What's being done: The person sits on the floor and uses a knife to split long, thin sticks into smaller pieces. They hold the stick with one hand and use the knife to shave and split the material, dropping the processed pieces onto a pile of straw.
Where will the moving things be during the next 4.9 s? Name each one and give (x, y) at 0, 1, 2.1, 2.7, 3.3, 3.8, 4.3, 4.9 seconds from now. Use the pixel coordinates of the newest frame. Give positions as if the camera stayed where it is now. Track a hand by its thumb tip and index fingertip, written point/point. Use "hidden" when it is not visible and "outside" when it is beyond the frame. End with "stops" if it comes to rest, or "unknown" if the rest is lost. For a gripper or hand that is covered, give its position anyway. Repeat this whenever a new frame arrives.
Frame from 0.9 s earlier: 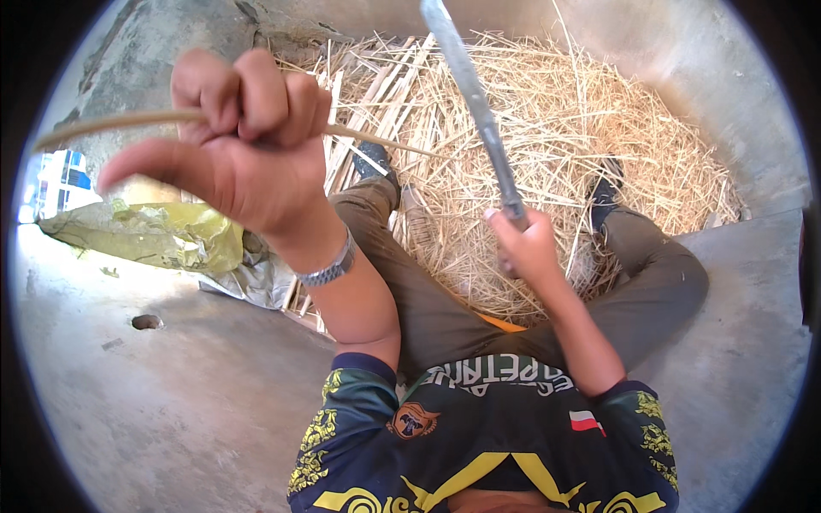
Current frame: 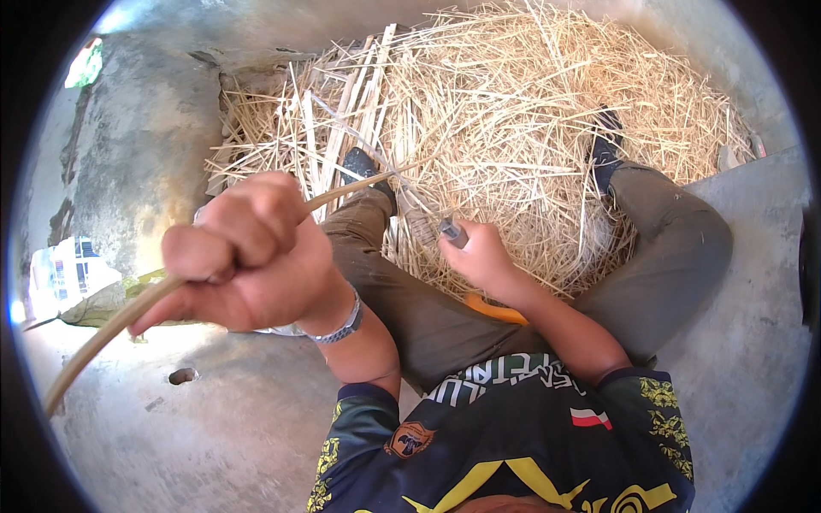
long thin bamboo stick: (321, 200) (309, 260) (410, 289) (296, 280) (280, 186) (283, 189) (305, 193) (303, 171)
long-bladed knife: (444, 227) (438, 197) (543, 152) (497, 178) (416, 167) (428, 171) (434, 163) (454, 164)
left hand: (139, 334)/(225, 279) (177, 506)/(211, 456) outside outside/(210, 496) (111, 257)/(187, 224) (115, 263)/(195, 220) (110, 226)/(220, 172) (97, 168)/(218, 133)
right hand: (442, 239)/(455, 250) (463, 223)/(471, 232) (526, 196)/(526, 206) (499, 213)/(502, 222) (451, 237)/(463, 251) (470, 230)/(479, 243) (475, 222)/(485, 237) (477, 222)/(487, 227)

